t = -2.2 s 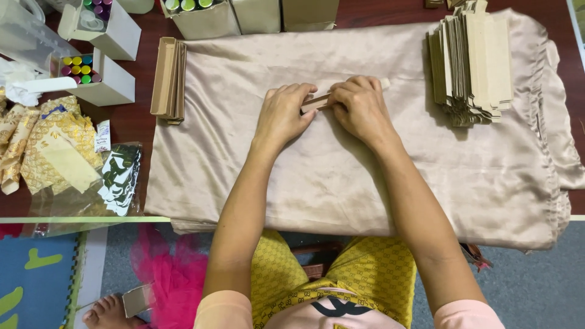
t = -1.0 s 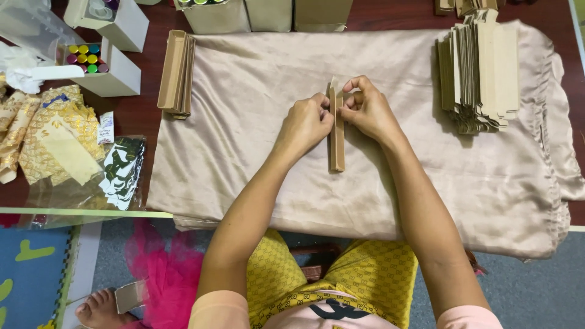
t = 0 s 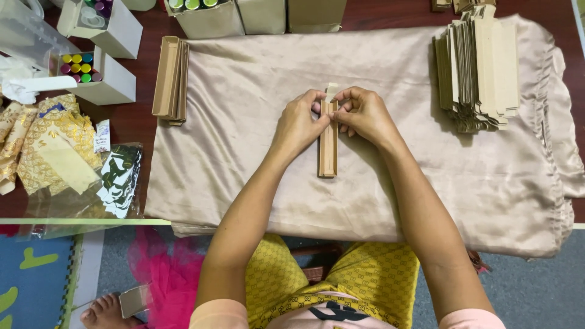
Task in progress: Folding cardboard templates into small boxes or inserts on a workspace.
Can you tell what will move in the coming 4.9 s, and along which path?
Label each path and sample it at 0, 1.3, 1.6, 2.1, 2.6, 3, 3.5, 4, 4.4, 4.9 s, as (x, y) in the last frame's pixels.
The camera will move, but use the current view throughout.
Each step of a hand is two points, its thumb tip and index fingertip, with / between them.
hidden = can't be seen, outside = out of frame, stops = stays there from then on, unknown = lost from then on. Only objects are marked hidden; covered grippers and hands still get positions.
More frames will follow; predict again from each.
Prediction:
narrow brown cardboard insert: (328, 133) (332, 140) (334, 139) (333, 141) (333, 143) (334, 144) (334, 146) (334, 148) stops
right hand: (332, 117)/(336, 102) (338, 115)/(332, 103) (334, 115)/(337, 102) (340, 114)/(337, 103) (337, 110)/(333, 109) (335, 113)/(334, 109) (335, 111)/(338, 95) (339, 107)/(335, 107) (332, 110)/(333, 108) (332, 112)/(332, 109)

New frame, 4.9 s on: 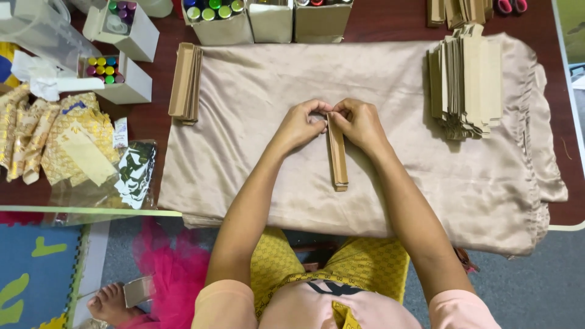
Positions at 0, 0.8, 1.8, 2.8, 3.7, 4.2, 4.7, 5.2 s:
narrow brown cardboard insert: (336, 151) (343, 126) (326, 119) (326, 134) (327, 138) (326, 139) (330, 142) (330, 142)
left hand: (324, 123)/(331, 110) (313, 122)/(318, 109) (323, 123)/(325, 106) (323, 122)/(321, 99) (322, 122)/(316, 97) (323, 123)/(324, 101) stops
right hand: (334, 115)/(334, 112) (335, 122)/(334, 113) (328, 123)/(328, 118) (337, 112)/(333, 99) (336, 108)/(332, 101) (336, 108)/(333, 94) (332, 109)/(327, 101) (336, 107)/(333, 96)

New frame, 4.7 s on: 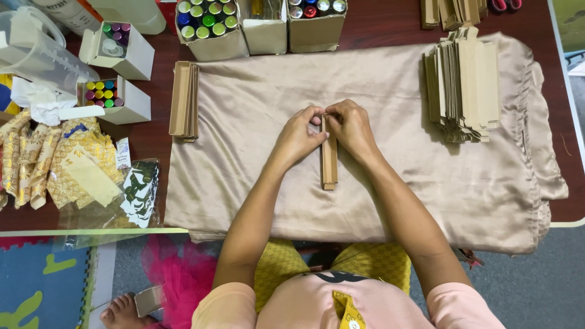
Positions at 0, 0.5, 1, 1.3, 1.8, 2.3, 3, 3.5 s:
narrow brown cardboard insert: (329, 151) (329, 151) (345, 150) (334, 129) (331, 122) stops
left hand: (324, 136)/(324, 113) (325, 136)/(323, 113) (318, 130)/(322, 121) (318, 136)/(324, 111) (319, 131)/(319, 126) (317, 128)/(317, 125) (320, 131)/(322, 129) (320, 131)/(322, 128)
right hand: (330, 118)/(324, 111) (333, 116)/(330, 105) (322, 138)/(325, 109) (323, 136)/(323, 114) (340, 129)/(338, 124) (368, 112)/(365, 115) (355, 120)/(358, 117) (358, 117)/(358, 114)

